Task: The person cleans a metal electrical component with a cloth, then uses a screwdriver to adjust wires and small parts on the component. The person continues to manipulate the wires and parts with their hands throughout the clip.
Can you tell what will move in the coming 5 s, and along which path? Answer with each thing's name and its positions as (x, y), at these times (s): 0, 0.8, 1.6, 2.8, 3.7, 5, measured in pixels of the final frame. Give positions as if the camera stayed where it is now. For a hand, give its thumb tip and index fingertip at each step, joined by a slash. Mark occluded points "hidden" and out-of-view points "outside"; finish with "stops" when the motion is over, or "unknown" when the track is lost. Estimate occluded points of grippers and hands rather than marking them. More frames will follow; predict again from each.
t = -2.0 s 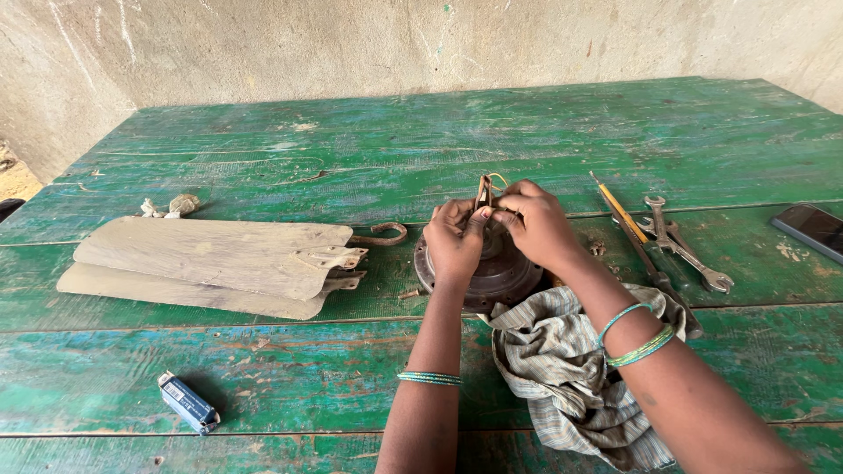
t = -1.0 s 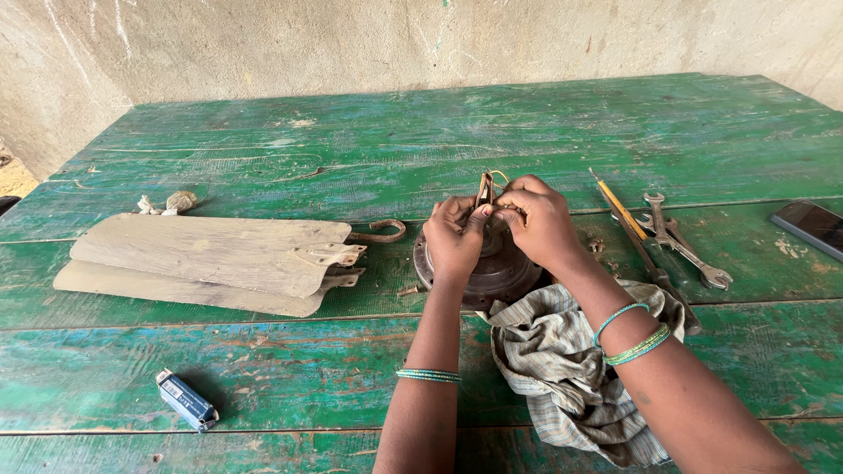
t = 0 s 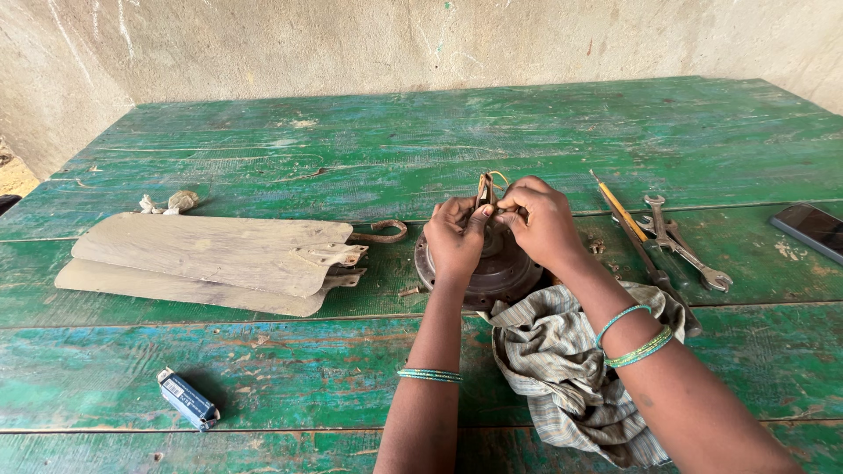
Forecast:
right hand: (499, 216)/(501, 203) (577, 249)/(568, 237) (617, 280)/(610, 270) (606, 272)/(613, 263) (614, 232)/(610, 228) (584, 245)/(580, 237)

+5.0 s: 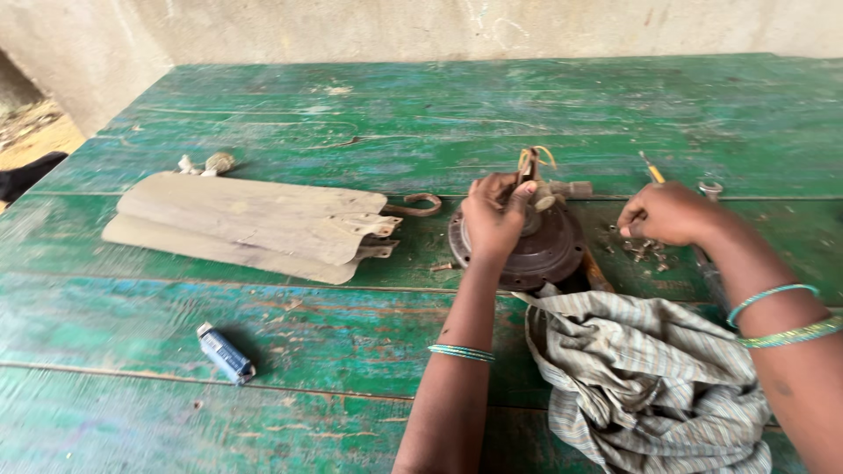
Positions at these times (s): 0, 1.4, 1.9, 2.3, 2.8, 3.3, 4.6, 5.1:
right hand: (627, 235)/(623, 227) (608, 224)/(604, 218) (542, 188)/(538, 176) (542, 195)/(540, 182) (545, 190)/(545, 181) (548, 180)/(547, 182) (548, 185)/(548, 165) (546, 189)/(549, 173)

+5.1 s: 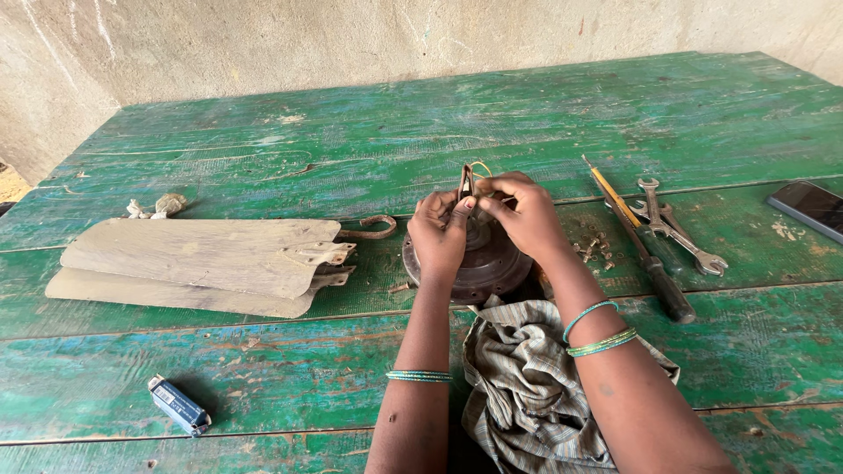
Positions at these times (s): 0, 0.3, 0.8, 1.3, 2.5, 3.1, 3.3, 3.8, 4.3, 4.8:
left hand: (473, 199)/(462, 196) (470, 198)/(462, 195) (470, 198)/(461, 192) (459, 204)/(460, 191) (471, 192)/(473, 183) (477, 198)/(476, 197) (480, 202)/(473, 187) (477, 201)/(454, 175) (470, 207)/(460, 202) (468, 206)/(459, 206)

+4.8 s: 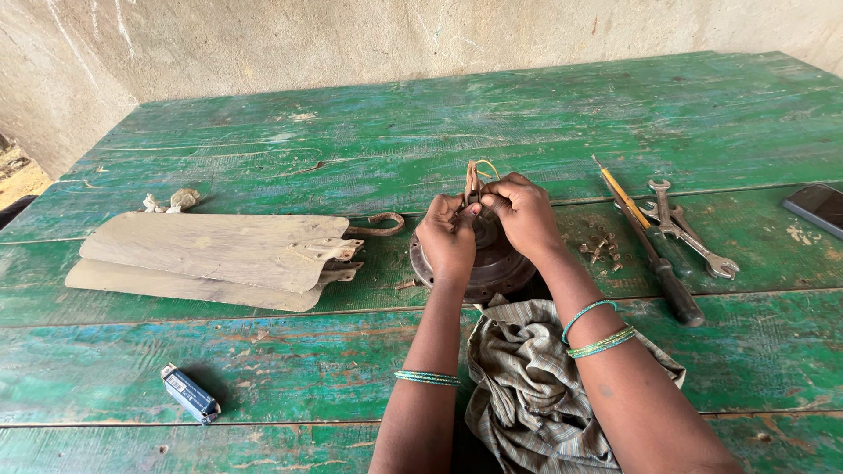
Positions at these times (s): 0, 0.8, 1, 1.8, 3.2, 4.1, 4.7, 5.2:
left hand: (476, 204)/(467, 204) (474, 205)/(463, 207) (476, 205)/(465, 207) (475, 205)/(464, 199) (479, 206)/(476, 189) stops

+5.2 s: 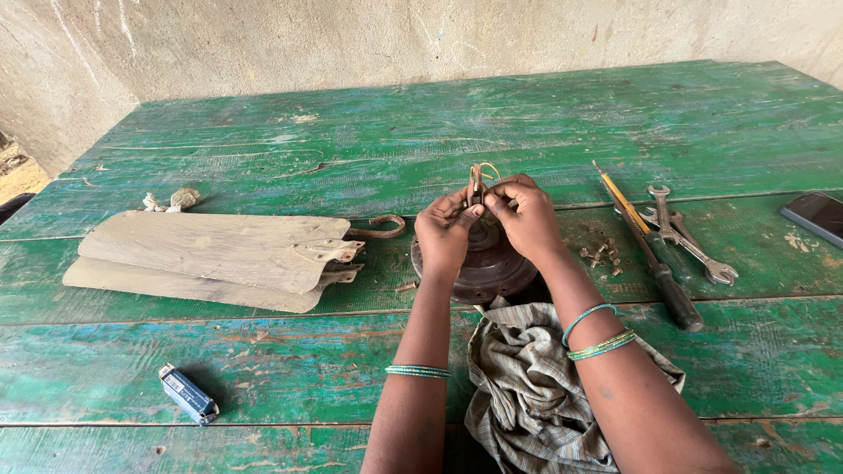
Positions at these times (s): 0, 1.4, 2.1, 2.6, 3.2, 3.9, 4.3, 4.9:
short silver open-ended wrench: (663, 212) (663, 212) (663, 212) (663, 212) (663, 212) (663, 212) (662, 201) (602, 150)
left hand: (481, 207)/(475, 187) (482, 206)/(476, 187) (479, 208)/(467, 204) stops
right hand: (489, 198)/(491, 196) (493, 200)/(488, 193) (488, 202)/(488, 197) (490, 206)/(490, 197) (492, 193)/(494, 191) (697, 201)/(689, 197) (647, 217)/(675, 216) (597, 171)/(594, 170)

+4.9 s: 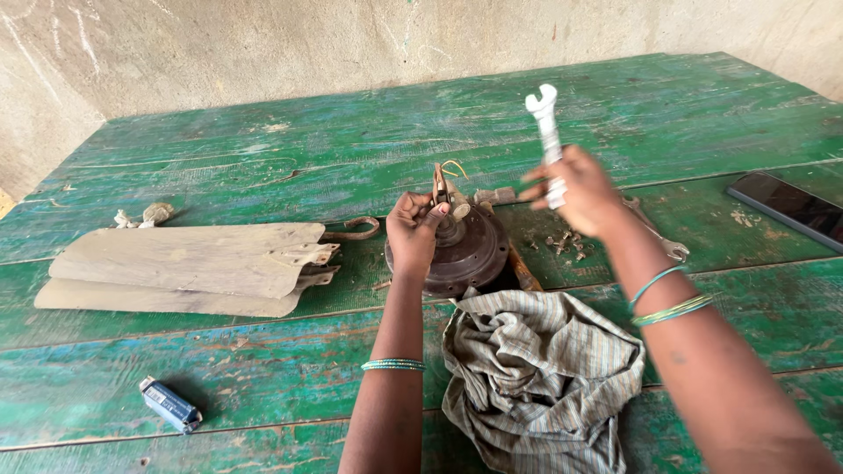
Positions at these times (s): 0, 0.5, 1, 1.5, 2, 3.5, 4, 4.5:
short silver open-ended wrench: (549, 145) (471, 221) (464, 230) (460, 238) (465, 209) (505, 188) (474, 219) (461, 222)
left hand: (446, 204)/(438, 201) (447, 208)/(439, 186) stops
right hand: (553, 165)/(550, 165) (482, 240)/(481, 217) (467, 254)/(463, 229) (454, 241)/(455, 257) (462, 195)/(463, 203) (497, 200)/(497, 196) (492, 235)/(482, 210) (473, 247)/(470, 224)

